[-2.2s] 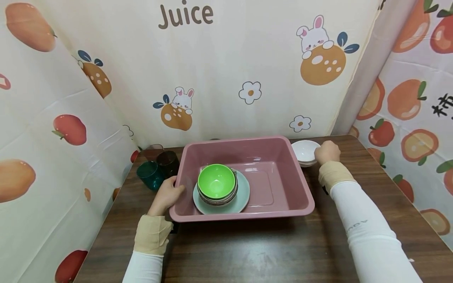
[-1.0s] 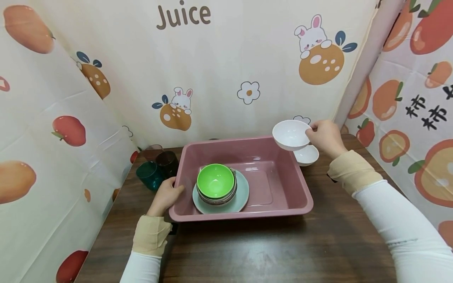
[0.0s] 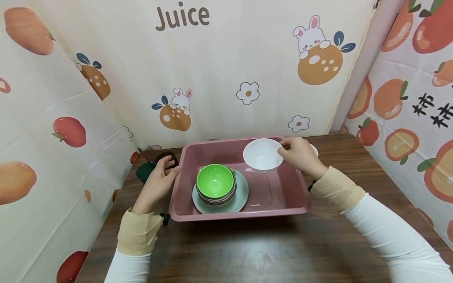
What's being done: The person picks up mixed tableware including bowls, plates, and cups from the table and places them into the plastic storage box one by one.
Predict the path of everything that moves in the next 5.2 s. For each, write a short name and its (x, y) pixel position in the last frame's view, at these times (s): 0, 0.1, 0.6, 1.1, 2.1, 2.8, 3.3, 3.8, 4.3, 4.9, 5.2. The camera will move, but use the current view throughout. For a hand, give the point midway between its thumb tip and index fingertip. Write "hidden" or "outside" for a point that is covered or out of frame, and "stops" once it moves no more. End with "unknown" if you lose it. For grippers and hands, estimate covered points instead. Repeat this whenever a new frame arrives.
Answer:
white bowl: (263, 154) (261, 155) (254, 156) (247, 162) (230, 160) (216, 172) (216, 176) (215, 178) stops
left hand: (173, 160) (176, 157) (212, 151) (233, 160) (215, 157) (204, 165) (205, 168) (205, 170) (205, 172) (200, 167) (188, 161)
right hand: (281, 150) (279, 150) (271, 151) (264, 155) (273, 146) (297, 159) (292, 169) stops

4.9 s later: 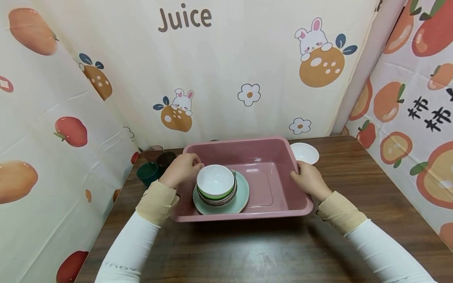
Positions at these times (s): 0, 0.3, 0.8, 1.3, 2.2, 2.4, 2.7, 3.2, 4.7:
white bowl: (305, 153) (305, 153) (305, 153) (305, 153) (305, 153) (305, 153) (305, 153) (305, 153) (312, 139)
left hand: (201, 168) (189, 162) (175, 174) (183, 187) stops
right hand: (294, 171) (295, 172) (295, 171) (295, 171) (305, 147) (310, 138) (316, 137) (317, 152) (329, 149)

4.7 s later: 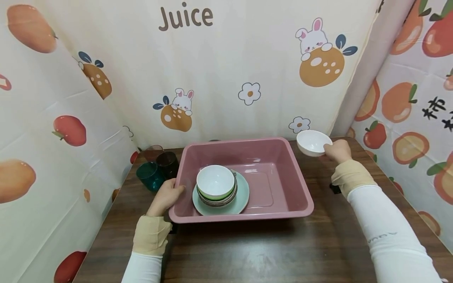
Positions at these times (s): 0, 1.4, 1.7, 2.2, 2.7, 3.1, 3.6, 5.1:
white bowl: (314, 143) (270, 149) (264, 154) (258, 156) (251, 161) (248, 163) (237, 161) (216, 176)
left hand: (182, 187) (182, 183) (172, 176) (191, 153) (234, 159) (235, 161) (223, 159) (203, 172)
right hand: (329, 151) (287, 151) (283, 157) (273, 157) (266, 161) (262, 161) (264, 150) (292, 169)

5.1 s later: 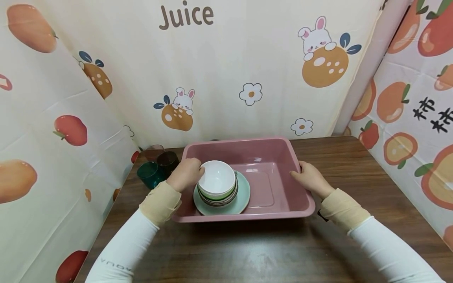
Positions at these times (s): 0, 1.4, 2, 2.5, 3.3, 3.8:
left hand: (204, 172) (190, 155) (143, 150) (141, 167) (147, 174) (146, 169)

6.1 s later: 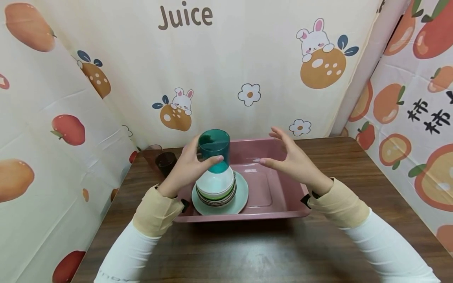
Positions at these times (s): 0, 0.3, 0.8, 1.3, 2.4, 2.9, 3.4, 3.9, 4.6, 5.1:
teal translucent cup: (214, 151) (230, 157) (242, 163) (241, 161) (265, 146) (265, 154) (264, 157) (265, 158) (267, 158) (269, 159)
left hand: (216, 145) (233, 152) (244, 159) (240, 155) (170, 167) (174, 181) (182, 187) stops
right hand: (267, 143) (252, 150) (241, 158) (240, 156) (266, 141) (266, 149) (266, 152) (267, 154) (270, 156) (269, 152)

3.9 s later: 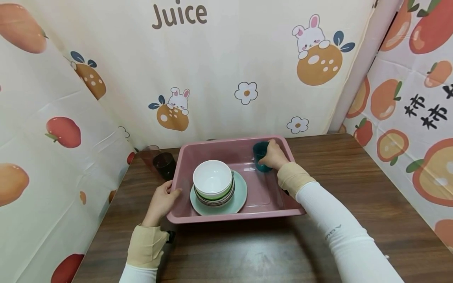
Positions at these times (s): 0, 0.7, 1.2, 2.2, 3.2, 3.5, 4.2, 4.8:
left hand: (178, 187) (179, 188) (178, 188) (179, 188) (178, 187) (179, 187) (164, 168) (155, 164)
right hand: (265, 153) (267, 155) (267, 151) (290, 139) (291, 170) stops

